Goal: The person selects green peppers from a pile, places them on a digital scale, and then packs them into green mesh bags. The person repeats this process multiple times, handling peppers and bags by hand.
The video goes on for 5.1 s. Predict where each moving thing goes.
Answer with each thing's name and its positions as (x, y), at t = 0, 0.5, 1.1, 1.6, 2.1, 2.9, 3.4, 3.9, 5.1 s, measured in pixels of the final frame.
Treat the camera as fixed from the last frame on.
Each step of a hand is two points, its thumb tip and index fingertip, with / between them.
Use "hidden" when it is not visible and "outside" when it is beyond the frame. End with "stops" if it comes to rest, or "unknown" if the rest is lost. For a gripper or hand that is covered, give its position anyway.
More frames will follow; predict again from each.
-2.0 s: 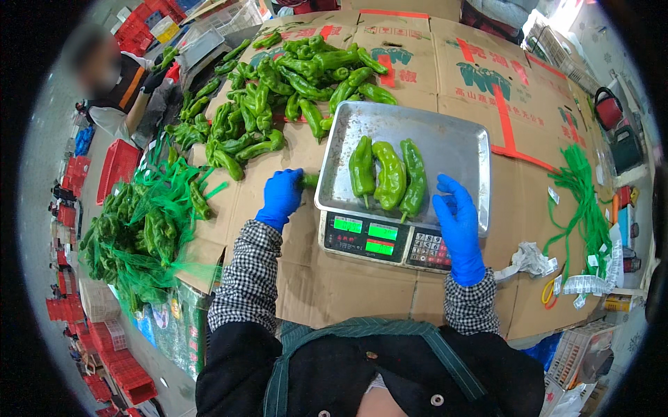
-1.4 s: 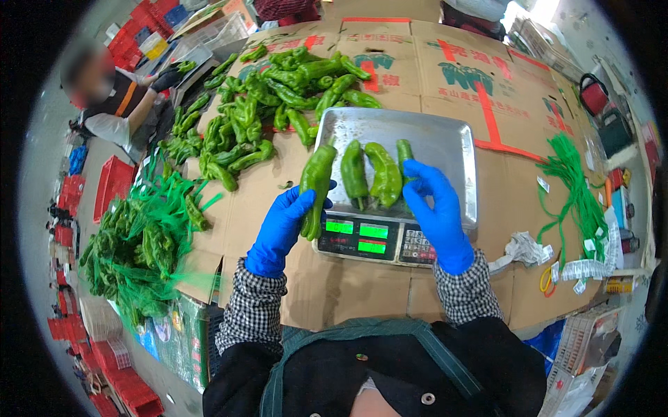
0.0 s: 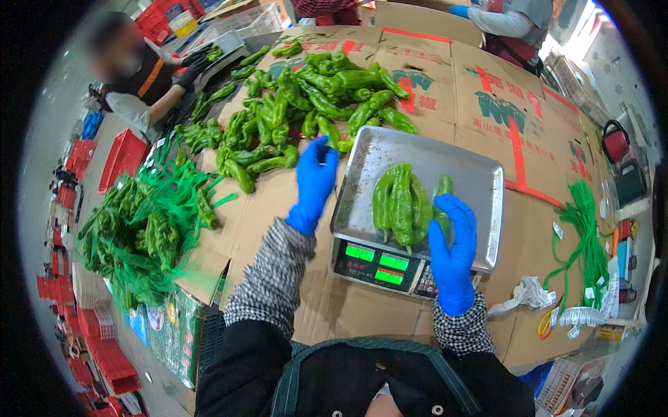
green pepper: (328, 130) (327, 137) (337, 138) (439, 212) (487, 215) (437, 216) stops
green pepper: (240, 175) (240, 175) (240, 175) (235, 175) (342, 186) (416, 205) (416, 205) (422, 210) (422, 210)
left hand: (333, 152)/(326, 140) (325, 147)/(325, 153) (352, 178)/(334, 159) (249, 182)/(235, 176) (347, 219)/(334, 193) (416, 227)/(399, 209) (413, 224)/(405, 184) (371, 191)/(366, 170) (290, 136)/(270, 128)
right hand: (434, 224)/(439, 203) (451, 222)/(456, 204) (413, 229)/(423, 197) (426, 240)/(433, 206) (479, 219)/(488, 201) (437, 216)/(449, 195) (436, 221)/(453, 199) (464, 230)/(476, 210) (465, 240)/(467, 227)

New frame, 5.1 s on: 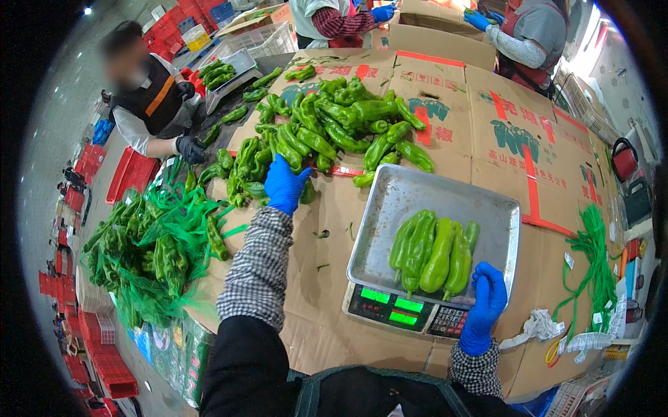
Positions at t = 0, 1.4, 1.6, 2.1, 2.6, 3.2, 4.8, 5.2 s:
green pepper: (286, 152) (419, 242) (420, 242) (416, 247) stops
green pepper: hidden hidden hidden (322, 151) (312, 148) (327, 197) (450, 263) (450, 263)
left hand: (303, 168)/(282, 158) (401, 262)/(395, 235) (399, 257)/(394, 231) (343, 242)/(343, 230) (319, 173)/(300, 153) (320, 215)/(307, 164) (397, 247)/(389, 210) (265, 258)/(274, 241)
right hand: (480, 281)/(482, 268) (468, 280)/(469, 271) (469, 280)/(471, 270) (471, 282)/(471, 273) (472, 285)/(471, 278) (478, 283)/(476, 275) (462, 267)/(472, 249) (502, 275)/(505, 261)

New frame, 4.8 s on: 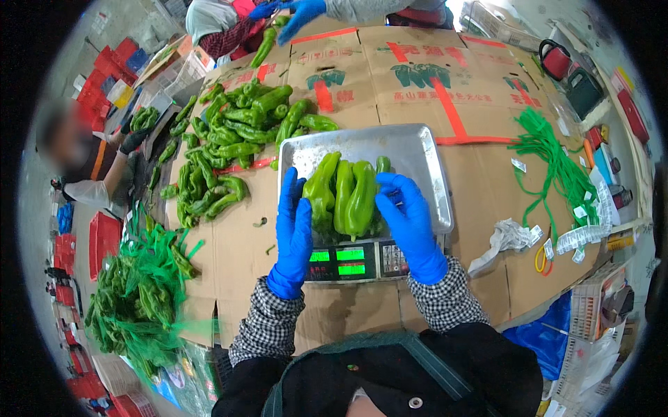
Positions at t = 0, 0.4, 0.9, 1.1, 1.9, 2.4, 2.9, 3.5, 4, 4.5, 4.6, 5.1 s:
green mesh bag with label: (525, 188) (525, 188) (525, 188) (525, 188) (525, 188) (525, 188) (522, 176) (421, 341) (292, 362) (273, 385) (282, 388) (315, 327)
left hand: (306, 202)/(292, 174) (211, 252)/(217, 236) (240, 253)/(244, 240) (257, 224)/(252, 202) (313, 197)/(303, 168) (295, 195)/(289, 167) (211, 252)/(209, 233) (387, 336)/(365, 310) (203, 348)/(203, 343) (331, 336)/(312, 313) (331, 327)/(319, 312) (317, 331)/(322, 327)
right hand: (378, 200)/(381, 180) (433, 197)/(432, 184) (427, 203)/(428, 187) (391, 228)/(414, 182) (346, 227)/(372, 171) (354, 223)/(380, 169) (510, 179)/(515, 177) (380, 308)/(367, 301) (421, 278)/(412, 272) (328, 347)/(320, 341) (336, 332)/(330, 326) (318, 319)/(317, 317)

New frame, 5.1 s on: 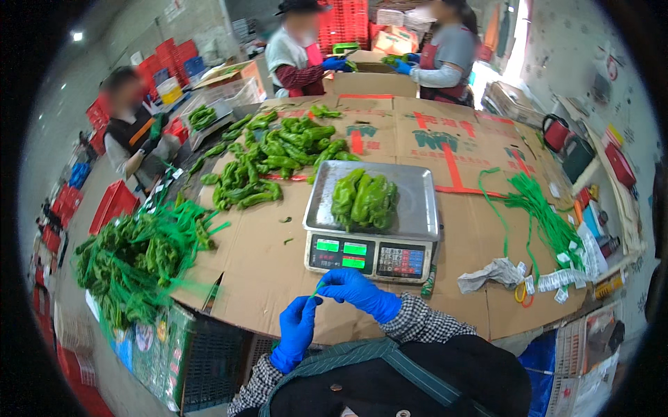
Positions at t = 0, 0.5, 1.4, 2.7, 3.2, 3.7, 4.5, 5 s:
green mesh bag with label: (316, 291) (310, 298) (292, 332) (305, 311) (308, 289) (316, 304) (286, 298) (294, 308)
left hand: (314, 304)/(318, 304) (308, 309)/(308, 301) (252, 293)/(258, 291) (274, 312)/(283, 319) (280, 316)/(294, 312) (291, 328)/(290, 323) (263, 308)/(268, 318) (255, 300)/(268, 306)
right hand: (319, 290)/(318, 291) (317, 297)/(315, 293) (325, 341)/(323, 336) (343, 260)/(343, 266) (342, 247)/(330, 251) (341, 256)/(331, 264) (330, 296)/(320, 301) (329, 299)/(317, 303)

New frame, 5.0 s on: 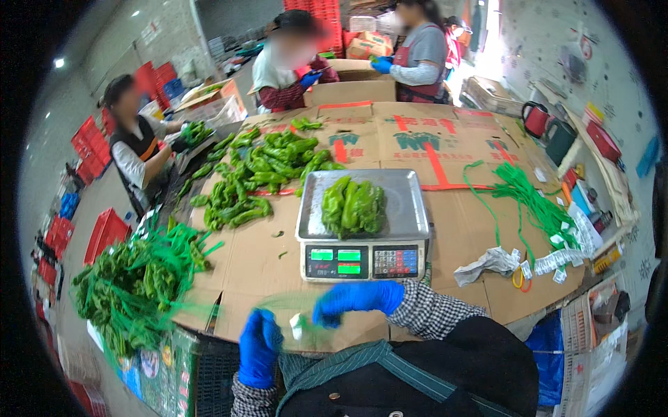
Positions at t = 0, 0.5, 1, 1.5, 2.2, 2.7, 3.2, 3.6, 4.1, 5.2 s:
green mesh bag with label: (295, 318) (310, 297) (306, 311) (353, 322) (360, 248) (360, 197) (348, 206) (352, 192) (350, 201) (352, 223)
bunch of green peppers: (354, 206) (354, 206) (354, 206) (354, 206) (354, 206) (354, 206) (348, 209) (352, 194) (350, 203) (352, 225)
left hand: (256, 315)/(269, 320) (282, 324)/(293, 333) (273, 323)/(286, 328) (309, 288)/(319, 295) (343, 271)/(332, 236) (339, 180)/(332, 170) (327, 180)/(334, 187) (333, 158)/(343, 159) (324, 165)/(336, 174) (316, 196)/(340, 207)
right hand: (328, 306)/(317, 311) (327, 260)/(317, 267) (334, 258)/(322, 262) (416, 307)/(402, 318) (384, 239)/(391, 206) (380, 181)/(387, 163) (361, 178)/(361, 176) (376, 159)/(369, 157) (364, 163)/(349, 168) (379, 209)/(367, 206)

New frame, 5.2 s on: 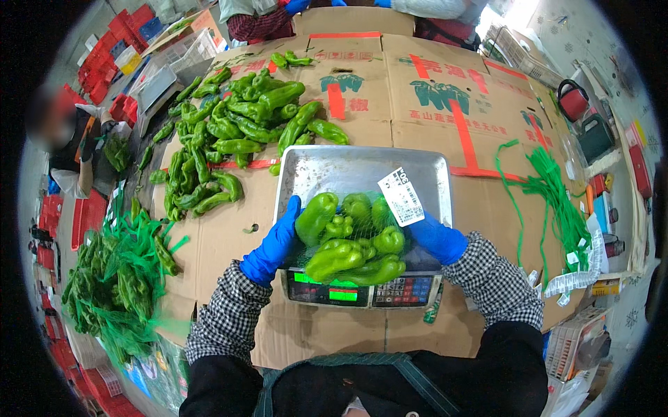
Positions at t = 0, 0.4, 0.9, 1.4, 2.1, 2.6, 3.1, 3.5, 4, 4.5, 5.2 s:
green mesh bag with label: (350, 238) (354, 242) (367, 288) (341, 315) (338, 348) (344, 220) (330, 266) outside outside outside (282, 415)
bunch of green peppers: (350, 240) (354, 244) (367, 292) (340, 322) (335, 358) (336, 238) (318, 292) hidden outside outside outside
left hand: (296, 197)/(332, 206) (322, 287)/(339, 227) (330, 309)/(333, 246) (316, 352)/(311, 293) (312, 356)/(299, 327) (316, 258)/(318, 238) (296, 291)/(315, 263) (105, 396)/(112, 376) (147, 395)/(158, 384) outside/(99, 361) (97, 406)/outside
right hand: (390, 220)/(372, 206) (387, 272)/(374, 213) (397, 280)/(379, 234) (363, 317)/(335, 269) (358, 323)/(335, 289) (379, 230)/(361, 216) (366, 299)/(373, 253) outside outside outside (260, 378)/(275, 377)

